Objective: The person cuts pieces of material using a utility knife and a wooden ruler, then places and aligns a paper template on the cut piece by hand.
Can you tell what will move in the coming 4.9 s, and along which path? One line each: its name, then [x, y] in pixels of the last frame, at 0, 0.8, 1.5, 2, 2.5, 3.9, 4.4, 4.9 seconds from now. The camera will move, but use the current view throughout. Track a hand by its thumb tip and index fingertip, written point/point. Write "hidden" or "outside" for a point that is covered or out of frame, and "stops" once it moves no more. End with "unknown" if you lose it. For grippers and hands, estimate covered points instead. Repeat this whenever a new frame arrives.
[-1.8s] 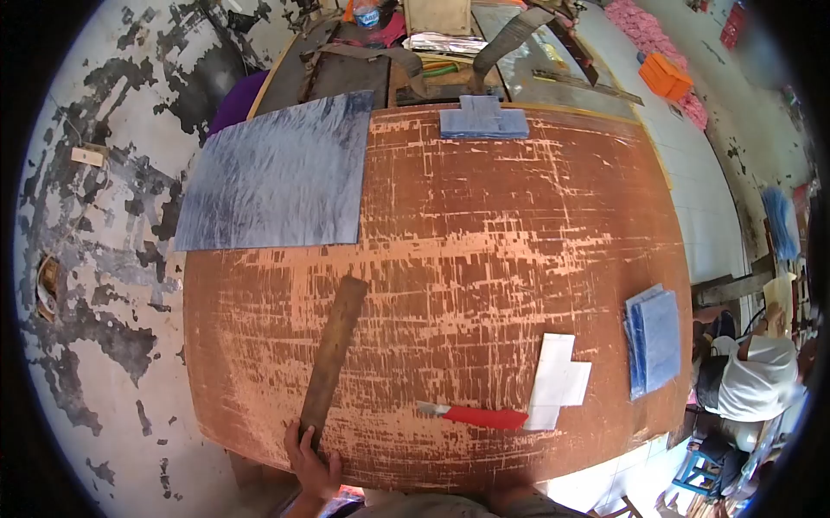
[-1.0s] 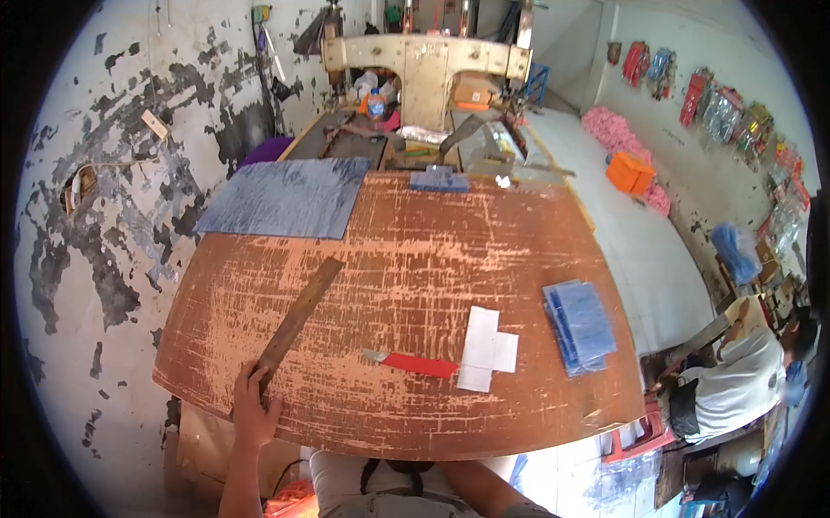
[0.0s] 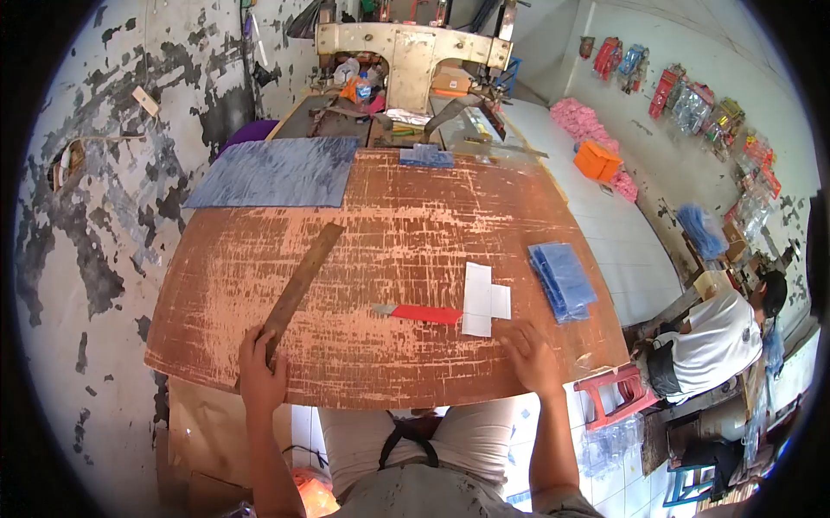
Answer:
small stack of bluish plastic rectangles: [565, 277] [560, 273] [468, 308] [441, 318] [447, 339] [446, 357] [424, 354] [440, 354]
left hand: [282, 354]/[270, 334] [342, 332]/[341, 326] [436, 328]/[420, 289] [463, 363]/[426, 288] [430, 330]/[410, 300] [422, 361]/[425, 351] [400, 355]/[401, 346] [430, 352]/[429, 338]
right hand: [505, 342]/[508, 328] [549, 280]/[575, 258] [496, 340]/[467, 287] [441, 376]/[452, 304] [475, 327]/[463, 316] [490, 324]/[490, 310] [570, 366]/[564, 375] [440, 354]/[456, 305]

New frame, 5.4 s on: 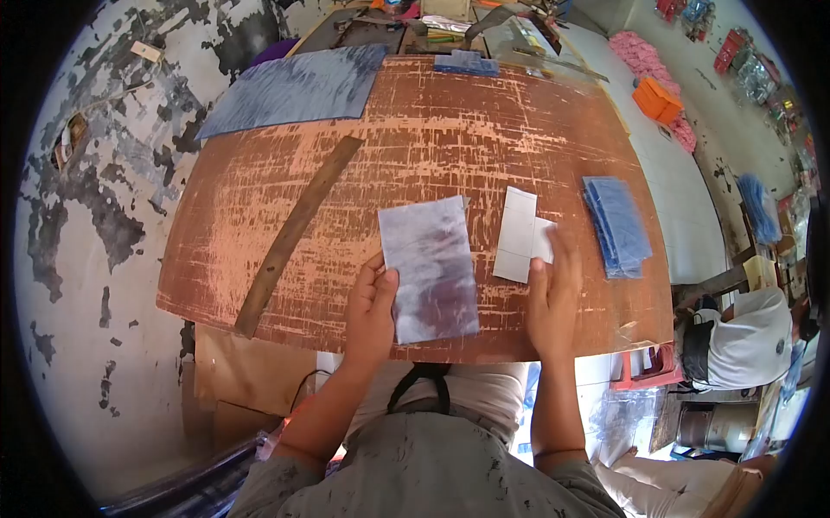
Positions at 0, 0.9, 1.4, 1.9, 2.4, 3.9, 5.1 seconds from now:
small stack of bluish plastic rectangles: [431, 271] [433, 271] [443, 270] [452, 280] [474, 287] [476, 291] [479, 292]
left hand: [393, 271]/[394, 250] [362, 269]/[376, 254] [369, 267]/[390, 254] [419, 298]/[412, 265] [473, 313]/[458, 263] [479, 316]/[462, 248] [480, 315]/[471, 247]
right hand: [533, 261]/[553, 229] [494, 276]/[493, 259] [506, 274]/[505, 256] [450, 313]/[466, 264] [470, 342]/[476, 269] [480, 324]/[482, 273] [488, 322]/[486, 270]

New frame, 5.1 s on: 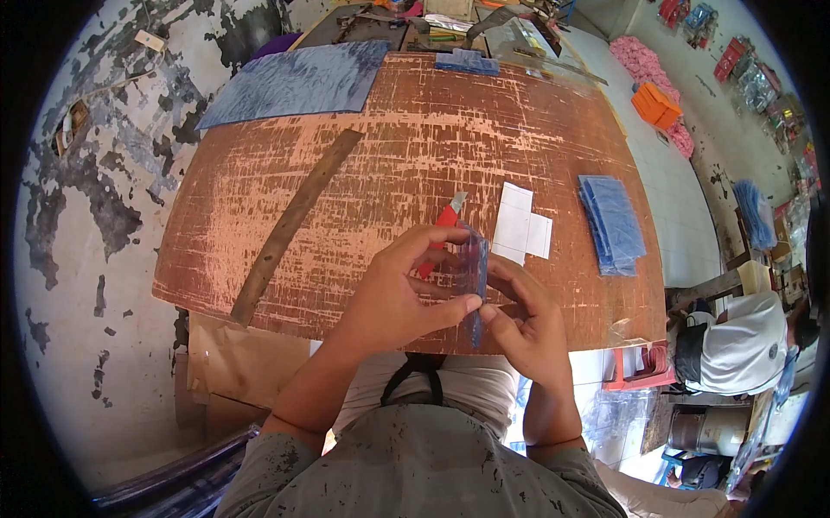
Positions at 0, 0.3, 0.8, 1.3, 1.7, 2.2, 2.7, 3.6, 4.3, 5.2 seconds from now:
red utility knife: [442, 225] [442, 225] [442, 225] [442, 225] [442, 225] [442, 225] [474, 231] [577, 218] stops
white T-shaped paper template: [519, 228] [519, 228] [519, 228] [519, 228] [519, 228] [519, 228] [519, 228] [522, 233] [417, 246] [416, 251]
small stack of bluish plastic rectangles: [475, 282] [474, 282] [475, 283] [512, 289] [475, 281] [369, 269] [352, 253] [422, 259] [409, 265] [420, 264]
left hand: [476, 301]/[469, 236] [473, 301]/[466, 234] [474, 301]/[468, 239] [470, 323]/[479, 276] [417, 285]/[425, 275] [316, 275]/[321, 262] [299, 260]/[298, 245] [340, 269]/[338, 264] [392, 296]/[385, 269] [377, 269]/[374, 244]
right hand: [483, 310]/[482, 259] [481, 310]/[482, 258] [483, 311]/[483, 258] [561, 306]/[556, 283] [544, 285]/[531, 270] [457, 278]/[462, 245] [484, 258]/[481, 242] [526, 245]/[542, 209] [447, 281]/[450, 261] [462, 255]/[454, 228]

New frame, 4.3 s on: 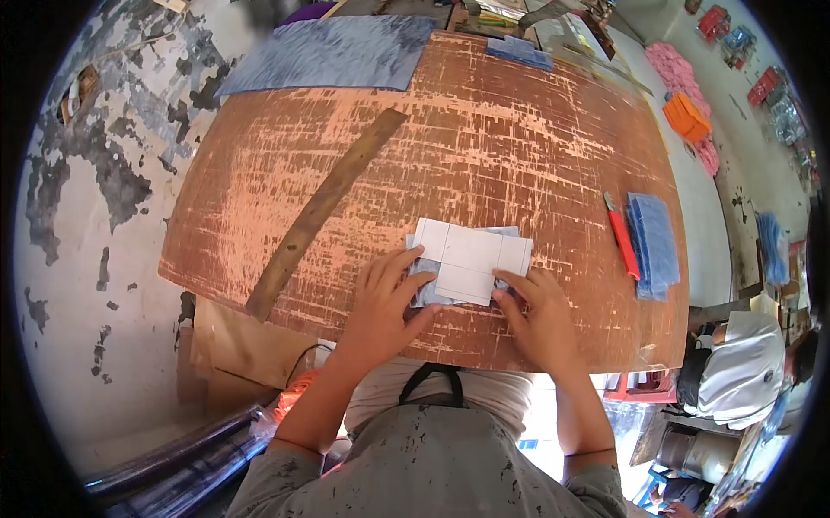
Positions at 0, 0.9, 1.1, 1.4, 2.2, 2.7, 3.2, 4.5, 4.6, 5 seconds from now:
white T-shaped paper template: [471, 256] [469, 259] [470, 259] [471, 257] [471, 258] [469, 260] [471, 261] [483, 265] [485, 264] [527, 232]
small stack of bluish plastic rectangles: [456, 273] [467, 272] [467, 272] [467, 272] [467, 271] [467, 271] [467, 272] [469, 272] [471, 270] [513, 235]
left hand: [435, 307]/[431, 277] [421, 275]/[420, 246] [418, 275]/[420, 245] [418, 275]/[420, 246] [417, 277]/[420, 247] [399, 273]/[414, 248] [413, 275]/[417, 248] [420, 312]/[422, 249] [420, 311]/[424, 245] [458, 262]/[472, 202]
right hand: [497, 297]/[502, 274] [513, 268]/[509, 239] [519, 266]/[516, 240] [522, 267]/[519, 239] [522, 267]/[521, 239] [524, 266]/[521, 240] [524, 267]/[522, 239] [530, 300]/[526, 244] [530, 300]/[527, 243] [562, 277]/[567, 221]

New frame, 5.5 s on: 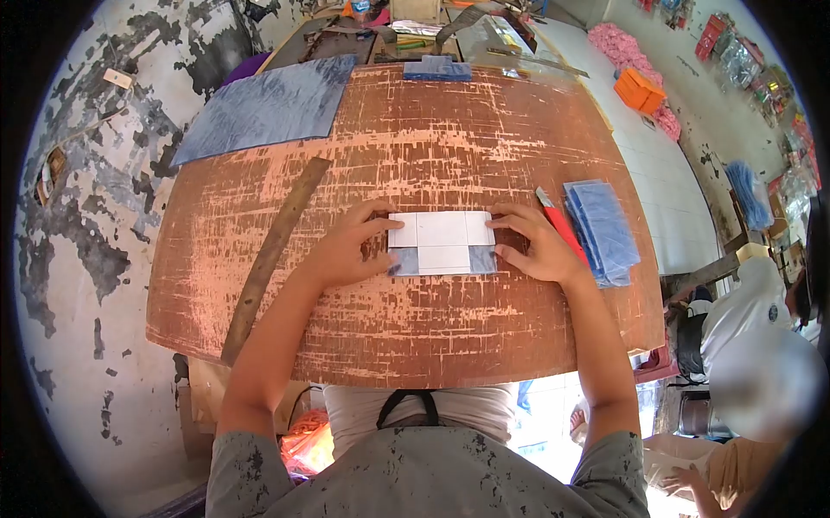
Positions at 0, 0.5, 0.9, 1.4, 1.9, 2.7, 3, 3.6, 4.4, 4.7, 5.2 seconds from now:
left hand: [392, 262]/[397, 227] [386, 248]/[398, 225] [386, 247]/[398, 227] [383, 243]/[399, 226] [390, 247]/[398, 228] [392, 247]/[398, 226] [390, 246]/[398, 226] stops

